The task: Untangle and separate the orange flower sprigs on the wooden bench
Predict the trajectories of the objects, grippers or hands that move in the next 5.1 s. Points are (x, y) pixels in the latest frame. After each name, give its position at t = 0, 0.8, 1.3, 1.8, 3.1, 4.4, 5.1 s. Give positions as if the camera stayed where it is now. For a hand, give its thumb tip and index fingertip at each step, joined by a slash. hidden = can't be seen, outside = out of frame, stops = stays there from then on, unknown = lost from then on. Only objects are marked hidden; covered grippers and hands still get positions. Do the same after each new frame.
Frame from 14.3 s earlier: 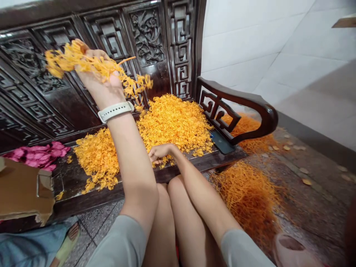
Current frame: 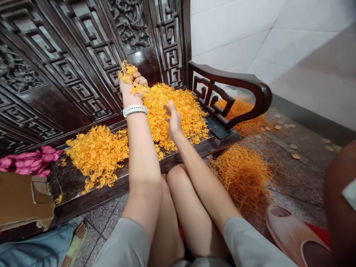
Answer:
tangled bunch of orange flower sprigs: (130, 76) (157, 75) hidden hidden hidden hidden hidden
orange flower sprig: hidden hidden hidden (156, 83) hidden (162, 117) (147, 120)
left hand: (126, 70)/(134, 68) (161, 61)/(162, 76) (175, 102)/(171, 99) (163, 90)/(158, 93) unknown
right hand: (171, 100)/(163, 103) (183, 96)/(178, 98) (183, 93)/(174, 94) (165, 112)/(165, 110) (156, 119)/(154, 111) (168, 106)/(165, 120) (164, 107)/(165, 101)

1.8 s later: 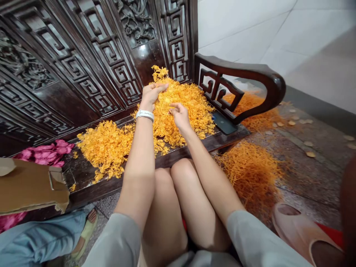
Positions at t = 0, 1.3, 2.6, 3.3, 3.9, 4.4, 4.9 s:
orange flower sprig: (161, 79) hidden (167, 112) (153, 115) (163, 112) (137, 109) (161, 115)
right hand: (170, 107)/(170, 105) (161, 115)/(159, 106) (173, 101)/(170, 115) (169, 102)/(170, 96) (168, 105)/(169, 105) (178, 97)/(177, 104) (167, 105)/(166, 105)

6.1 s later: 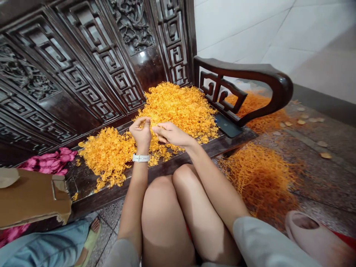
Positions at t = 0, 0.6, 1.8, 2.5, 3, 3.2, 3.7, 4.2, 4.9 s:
orange flower sprig: (151, 126) (120, 125) (156, 121) (156, 122) (128, 127) (124, 128) (116, 123) (153, 108) (138, 119)
left hand: (149, 116)/(151, 119) (119, 115)/(122, 121) (156, 117)/(154, 123) (155, 115)/(152, 124) (132, 114)/(129, 124) (125, 114)/(124, 124) (115, 118)/(120, 124) (151, 111)/(156, 101) (135, 113)/(137, 114)
right hand: (151, 128)/(160, 135) (172, 198)/(177, 195) (156, 120)/(162, 114) (158, 121)/(162, 115) (148, 168)/(153, 169) (155, 173)/(162, 168) (197, 105)/(178, 116) (157, 121)/(160, 114) (203, 190)/(194, 193)

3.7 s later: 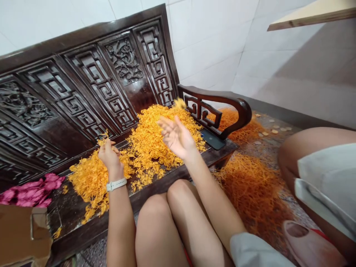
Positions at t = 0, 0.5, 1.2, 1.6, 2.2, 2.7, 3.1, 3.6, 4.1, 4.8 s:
orange flower sprig: (109, 145) (142, 131) (130, 140) (146, 148) (137, 156) (136, 146) (139, 154) (128, 152) (132, 151) (138, 139)
left hand: (108, 141)/(113, 146) (142, 133)/(146, 124) (128, 134)/(129, 135) (145, 136)/(143, 136) (137, 135)/(138, 146) (125, 133)/(128, 139) (136, 132)/(136, 139) (119, 131)/(122, 137) (113, 129)/(122, 134) (131, 128)/(140, 132)
right hand: (178, 127)/(164, 136) (146, 141)/(150, 134) (183, 196)/(178, 201) (150, 136)/(151, 132) (145, 172)/(151, 174) (153, 135)/(152, 133) (138, 156)/(148, 162) (156, 129)/(149, 138) (140, 153)/(142, 142) (140, 155)/(150, 157)

